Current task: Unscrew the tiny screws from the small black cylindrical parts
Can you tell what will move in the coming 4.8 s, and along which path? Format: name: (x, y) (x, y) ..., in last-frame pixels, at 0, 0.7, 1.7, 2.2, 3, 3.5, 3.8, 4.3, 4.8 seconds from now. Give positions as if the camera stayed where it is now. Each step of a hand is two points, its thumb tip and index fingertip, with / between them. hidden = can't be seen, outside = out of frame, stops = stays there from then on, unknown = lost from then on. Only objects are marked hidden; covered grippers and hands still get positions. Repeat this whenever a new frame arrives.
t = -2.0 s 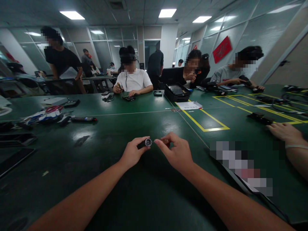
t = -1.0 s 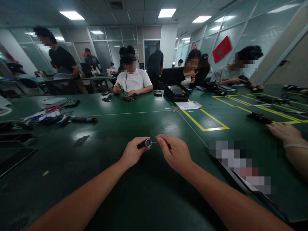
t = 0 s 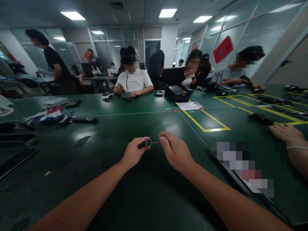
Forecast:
small red-handled screwdriver: (159, 142) (160, 140) (165, 136) (162, 141) (160, 142) (161, 141) (162, 137) (164, 136) (161, 143)
right hand: (161, 138)/(158, 138) (162, 139)/(160, 136) (170, 129)/(167, 133) (162, 133)/(168, 146) (161, 136)/(158, 140) (162, 136)/(159, 135) (163, 134)/(163, 134) (167, 130)/(165, 133) (159, 138)/(169, 148)

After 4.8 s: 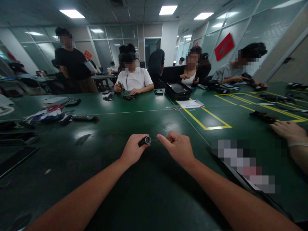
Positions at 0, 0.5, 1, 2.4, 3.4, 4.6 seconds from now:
small red-handled screwdriver: (161, 141) (161, 138) (159, 139) (160, 140) (159, 139) (162, 134)
right hand: (159, 135)/(170, 146) (158, 140)/(157, 132) (161, 139)/(156, 133) (161, 137)/(158, 130) (162, 136)/(159, 137) (165, 129)/(163, 132)

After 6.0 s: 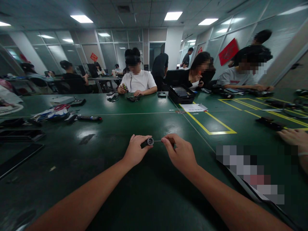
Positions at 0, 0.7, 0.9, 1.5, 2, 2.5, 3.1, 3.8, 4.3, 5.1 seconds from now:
small red-handled screwdriver: (164, 141) (163, 143) (163, 143) (169, 136) (166, 137) (164, 142) (163, 142) (163, 143) (167, 137) (166, 138)
right hand: (163, 139)/(163, 140) (164, 140)/(159, 136) (163, 142)/(161, 136) (174, 130)/(172, 134) (168, 132)/(166, 135) (162, 138)/(171, 148) (162, 140)/(160, 137) (164, 140)/(162, 139) (171, 131)/(170, 134) (169, 132)/(167, 135)

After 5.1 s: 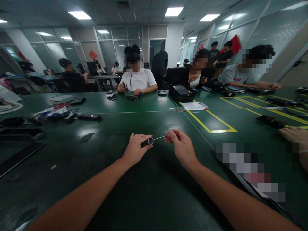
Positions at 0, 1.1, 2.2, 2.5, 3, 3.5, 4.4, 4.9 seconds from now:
right hand: (169, 130)/(167, 133) (162, 139)/(162, 139) (169, 131)/(167, 133) (170, 130)/(170, 135) (169, 131)/(167, 133) (168, 130)/(166, 136) (165, 137)/(163, 133) (170, 130)/(169, 134)

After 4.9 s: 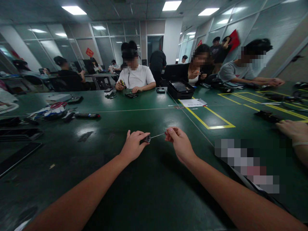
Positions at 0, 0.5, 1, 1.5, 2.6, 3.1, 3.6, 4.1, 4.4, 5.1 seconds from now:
right hand: (168, 128)/(167, 132) (162, 131)/(165, 140) (161, 136)/(160, 137) (164, 132)/(163, 132) (162, 132)/(168, 142) (166, 131)/(162, 137) (166, 131)/(162, 133) (166, 132)/(162, 135) (164, 133)/(163, 136) (173, 126)/(172, 132)

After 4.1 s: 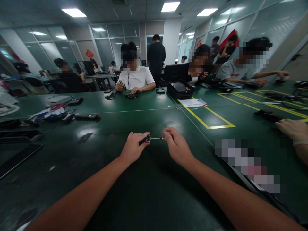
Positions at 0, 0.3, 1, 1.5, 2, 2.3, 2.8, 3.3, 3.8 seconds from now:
small red-handled screwdriver: (163, 138) (162, 136) (169, 133) (166, 133) (165, 133) (166, 134) (165, 133) (168, 133) (169, 132)
right hand: (165, 132)/(162, 135) (163, 134)/(162, 136) (172, 126)/(172, 132) (168, 128)/(167, 132) (167, 128)/(165, 131) (168, 127)/(167, 132) (168, 127)/(167, 131) (172, 126)/(170, 130) (174, 125)/(172, 130)

